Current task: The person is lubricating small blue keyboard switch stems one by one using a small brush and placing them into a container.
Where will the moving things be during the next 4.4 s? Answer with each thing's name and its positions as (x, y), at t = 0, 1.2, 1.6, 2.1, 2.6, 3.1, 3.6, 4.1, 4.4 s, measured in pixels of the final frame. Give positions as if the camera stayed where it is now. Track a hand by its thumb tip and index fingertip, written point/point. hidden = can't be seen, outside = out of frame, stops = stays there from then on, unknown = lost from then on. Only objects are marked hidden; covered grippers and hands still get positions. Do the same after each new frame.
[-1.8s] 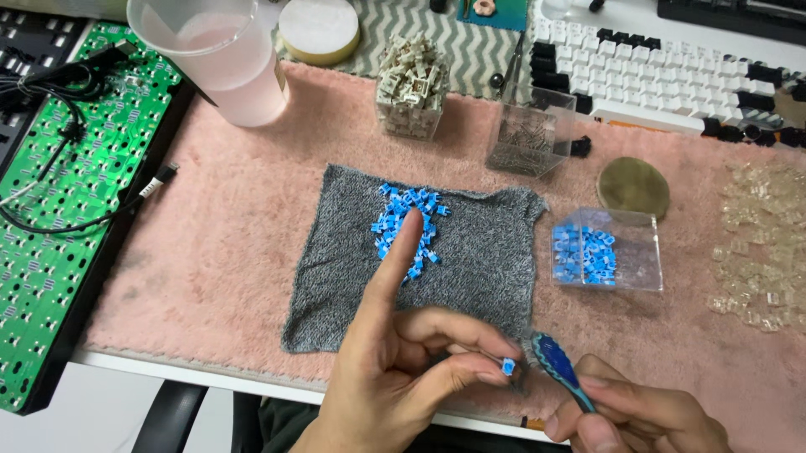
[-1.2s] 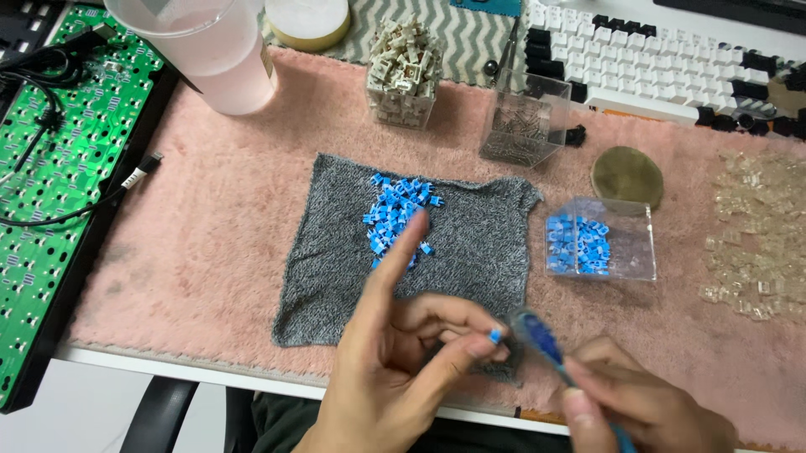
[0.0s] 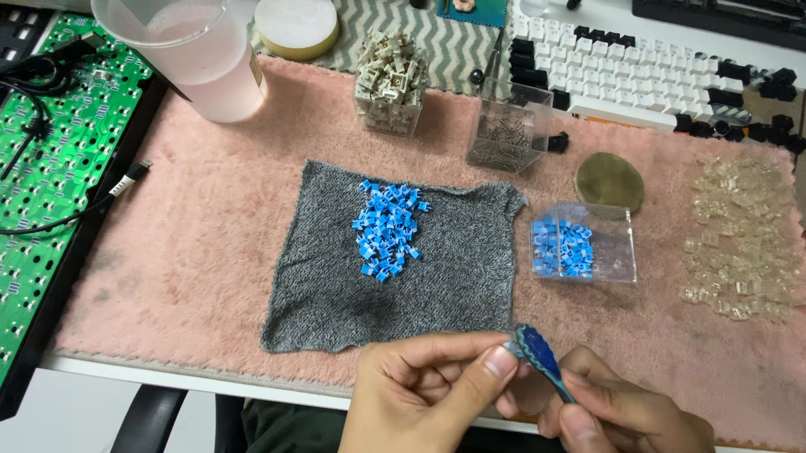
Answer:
blue toothbrush: (572, 403) (593, 364) (580, 369) (669, 309) (617, 361) (559, 396) (545, 403) (552, 404) (551, 400)
small blue switch stem: (514, 346) (514, 352) (527, 376) hidden hidden hidden hidden hidden hidden
small blue switch stem: hidden hidden hidden hidden (392, 266) (452, 325) (482, 357) (481, 353) (481, 351)
left hand: (512, 367)/(522, 348) (509, 365)/(519, 354) (514, 376)/(518, 376) (448, 325)/(440, 318) (384, 286)/(385, 278) (454, 351)/(447, 273) (492, 383)/(478, 361) (503, 378)/(486, 359) (489, 372)/(476, 351)
right hand: (569, 419)/(537, 407) (572, 351)/(548, 366) (522, 393)/(517, 361) (613, 271)/(634, 241) (561, 345)/(565, 311) (543, 406)/(573, 336) (534, 439)/(527, 374) (542, 420)/(534, 367) (543, 417)/(537, 364)

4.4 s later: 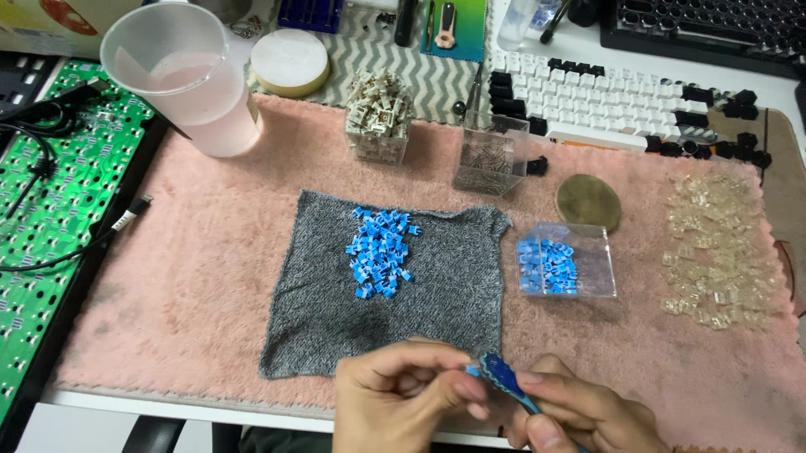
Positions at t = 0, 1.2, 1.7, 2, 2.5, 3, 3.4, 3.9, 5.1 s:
blue toothbrush: (542, 418) (577, 413) (569, 423) (573, 414) (559, 398) (551, 389) (648, 351) (614, 370) (563, 383)
small blue switch stem: (472, 371) (479, 370) (480, 373) (481, 375) (483, 378) (491, 363) (585, 293) hidden hidden
small blue switch stem: hidden hidden hidden hidden hidden hidden hidden (363, 285) (497, 429)
left hand: (481, 391)/(468, 371) (486, 391)/(427, 309) (470, 391)/(425, 316) (469, 391)/(427, 305) (468, 393)/(448, 317) (479, 381)/(452, 322) (415, 322)/(392, 285) (352, 305)/(353, 282) (468, 437)/(460, 426)
right hand: (535, 435)/(527, 382) (553, 402)/(541, 366) (525, 416)/(512, 395) (535, 417)/(519, 383) (516, 399)/(502, 372) (501, 372)/(503, 367) (600, 307)/(612, 304) (577, 344)/(580, 325) (530, 358)/(528, 338)

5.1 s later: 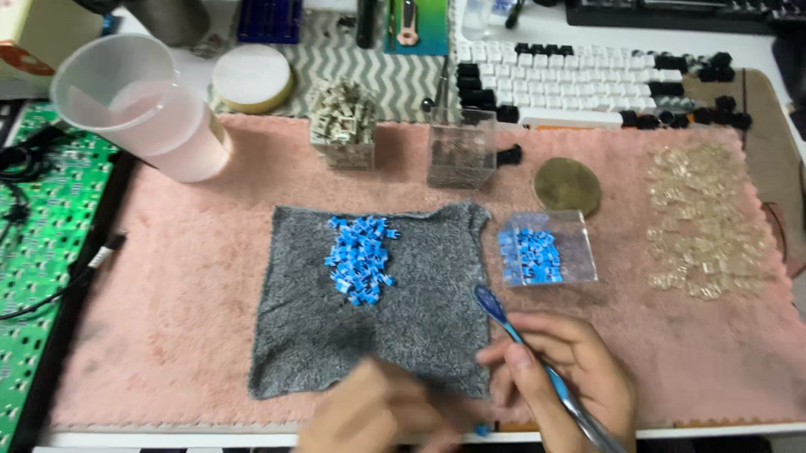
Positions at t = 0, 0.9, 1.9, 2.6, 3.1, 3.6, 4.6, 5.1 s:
blue toothbrush: (549, 374) (554, 406) hidden (520, 410) (534, 418) (525, 426) (525, 417) (530, 411)
small blue switch stem: (481, 430) (437, 376) hidden (442, 361) (445, 383) hidden hidden (447, 365)
left hand: (453, 442)/(445, 431) (437, 399)/(434, 379) (473, 394)/(452, 383) (456, 374)/(414, 347) (459, 392)/(405, 344) (439, 390)/(412, 320) (467, 399)/(402, 319) (453, 385)/(388, 320)
right hand: (514, 352)/(512, 331) (530, 398)/(525, 355) unknown

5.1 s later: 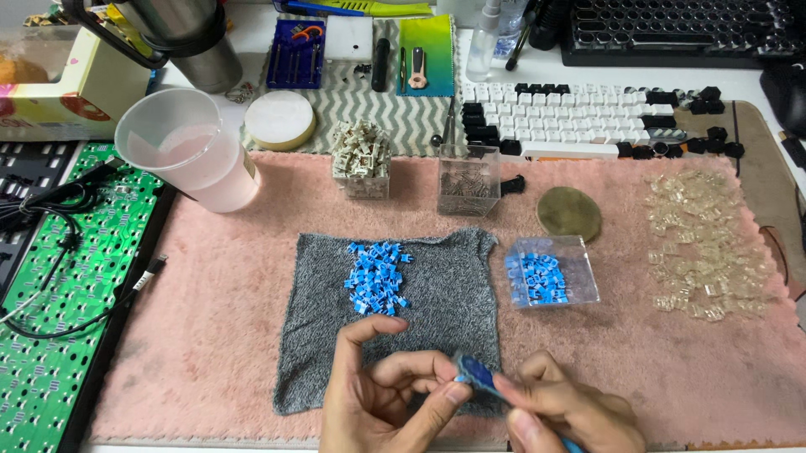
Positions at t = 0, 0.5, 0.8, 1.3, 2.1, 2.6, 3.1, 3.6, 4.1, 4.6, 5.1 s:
blue toothbrush: (539, 420) (549, 401) (550, 408) (543, 392) (540, 381) (539, 377) (534, 395) (528, 400) (535, 395) (533, 393) (512, 389)
small blue switch stem: (460, 377) (440, 346) hidden hidden hidden hidden hidden hidden hidden hidden hidden
small blue switch stem: hidden hidden hidden hidden (430, 325) (466, 357) (467, 357) (467, 357) (453, 337) (458, 348) hidden
left hand: (466, 396)/(404, 335) (446, 365)/(413, 337) (544, 311)/(544, 299) (402, 290)/(420, 275) (431, 348)/(429, 341) (465, 377)/(471, 355) (472, 382)/(467, 365) (471, 371)/(465, 361) (456, 354)/(403, 292) (463, 362)/(396, 302) (444, 359)/(408, 300)
right hand: (511, 418)/(494, 387) (511, 390)/(499, 360) (508, 390)/(488, 364) (512, 381)/(493, 352) unknown

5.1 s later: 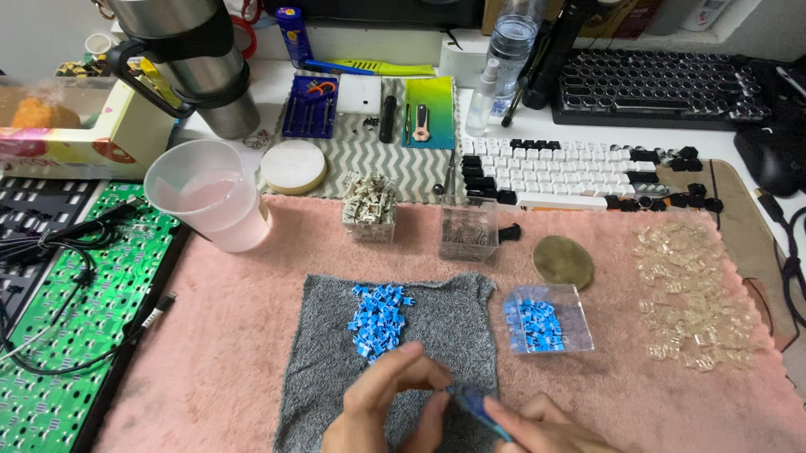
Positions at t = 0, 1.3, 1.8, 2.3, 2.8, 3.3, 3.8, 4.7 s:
blue toothbrush: (509, 438) hidden hidden hidden (519, 407) (531, 428) (525, 435) (530, 418)
small blue switch stem: hidden hidden hidden hidden hidden (405, 345) (428, 359) (468, 382)
left hand: (442, 407)/(410, 349) (370, 349)/(383, 332) (391, 366)/(401, 346) (391, 355)/(384, 352) (393, 363)/(398, 353) (397, 363)/(404, 350) (448, 398)/(461, 382) (459, 393)/(470, 385)

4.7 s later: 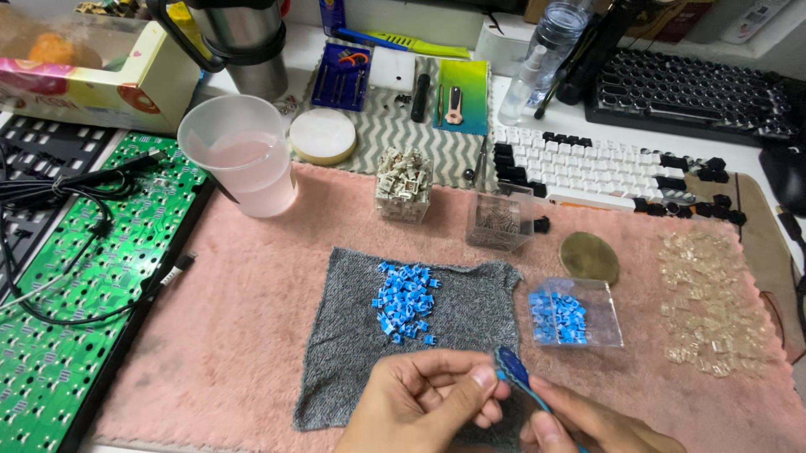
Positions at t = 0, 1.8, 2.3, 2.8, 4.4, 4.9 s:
blue toothbrush: (552, 415) hidden (605, 398) (604, 406) (589, 414) (540, 449)
small blue switch stem: (500, 374) hidden (516, 401) (525, 405) hidden hidden
small blue switch stem: hidden hidden hidden hidden (467, 380) (495, 433)
left hand: (492, 384)/(501, 377) (494, 405)/(483, 391) (522, 421)/(504, 397) (525, 434)/(511, 406) (480, 413)/(466, 386) outside/(475, 432)

